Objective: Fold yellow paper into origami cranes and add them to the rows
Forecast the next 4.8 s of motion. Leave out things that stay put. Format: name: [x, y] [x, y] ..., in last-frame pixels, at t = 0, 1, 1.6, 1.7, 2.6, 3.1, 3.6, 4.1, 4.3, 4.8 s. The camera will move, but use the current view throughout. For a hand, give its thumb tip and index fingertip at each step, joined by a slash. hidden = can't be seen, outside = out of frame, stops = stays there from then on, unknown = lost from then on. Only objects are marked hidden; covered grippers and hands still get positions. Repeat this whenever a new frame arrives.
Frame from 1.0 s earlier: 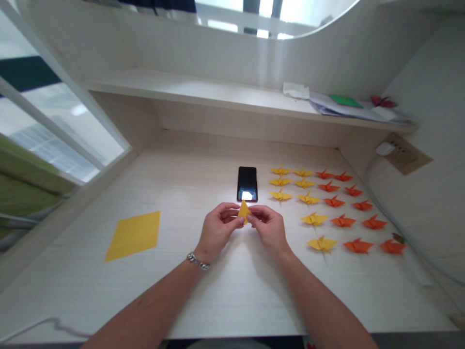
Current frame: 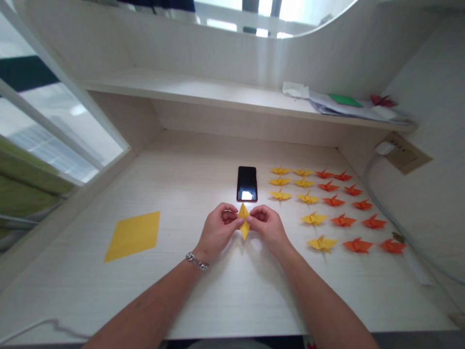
partly folded yellow origami paper: [244, 221] [241, 210] [245, 212] [246, 212] [245, 219] stops
left hand: [246, 220]/[237, 213] [241, 214]/[237, 209] [244, 217]/[241, 211] [244, 217]/[241, 211] [245, 219]/[237, 213] [246, 219]/[240, 206] [243, 216]/[238, 211] [242, 216]/[241, 210] [239, 212]/[242, 206] [243, 218]/[242, 211]
right hand: [246, 220]/[252, 216] [244, 220]/[243, 211] [248, 214]/[246, 206] [248, 214]/[249, 204] [245, 219]/[254, 216] [243, 225]/[249, 212] [250, 216]/[252, 207] [247, 219]/[248, 214] stops

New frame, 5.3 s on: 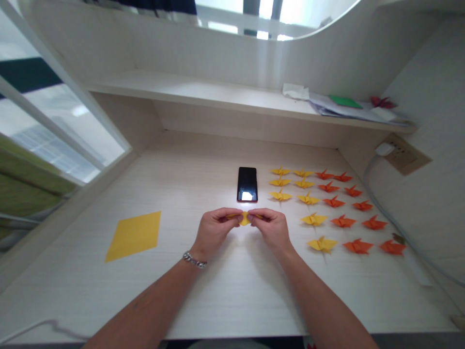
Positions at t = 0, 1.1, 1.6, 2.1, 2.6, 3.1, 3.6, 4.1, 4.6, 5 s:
partly folded yellow origami paper: [245, 218] [244, 226] [245, 226] [246, 227] [245, 227] [244, 228] [245, 229] [245, 222] [244, 224] [247, 214]
left hand: [242, 220]/[243, 213] [245, 223]/[245, 221] [243, 222]/[244, 221] [244, 226]/[246, 224] [243, 224]/[245, 221] [247, 224]/[242, 218] [245, 225]/[240, 217] [242, 215]/[239, 207] stops

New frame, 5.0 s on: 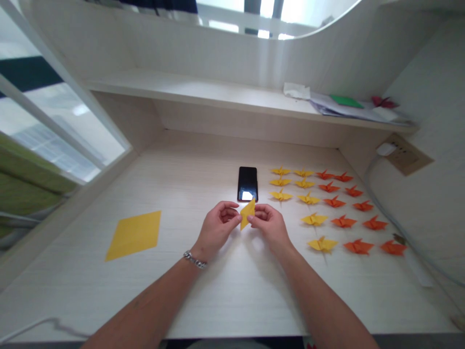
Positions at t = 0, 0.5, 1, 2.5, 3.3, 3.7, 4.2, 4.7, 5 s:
partly folded yellow origami paper: [247, 213] [247, 217] [246, 218] [246, 227] stops
left hand: [243, 218]/[239, 208] [244, 219]/[243, 213] [246, 221]/[244, 215] [247, 225]/[246, 223] [245, 226]/[247, 225] [245, 226]/[247, 225] [246, 226]/[245, 223] [246, 226]/[241, 220] [245, 226]/[241, 219]
right hand: [248, 218]/[251, 210] [250, 217]/[251, 207] [250, 218]/[247, 213] [247, 225]/[245, 222] [249, 222]/[247, 221] [248, 225]/[247, 222] [247, 230]/[252, 221] [248, 228]/[252, 221] [252, 227]/[252, 218]

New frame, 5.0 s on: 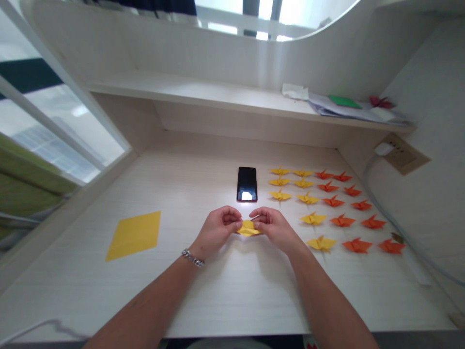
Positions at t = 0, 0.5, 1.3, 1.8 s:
partly folded yellow origami paper: [248, 228] [246, 219] [244, 219] [244, 227]
right hand: [251, 226]/[251, 218] [259, 214]/[257, 210] [247, 217]/[245, 220] [246, 224]/[245, 221]

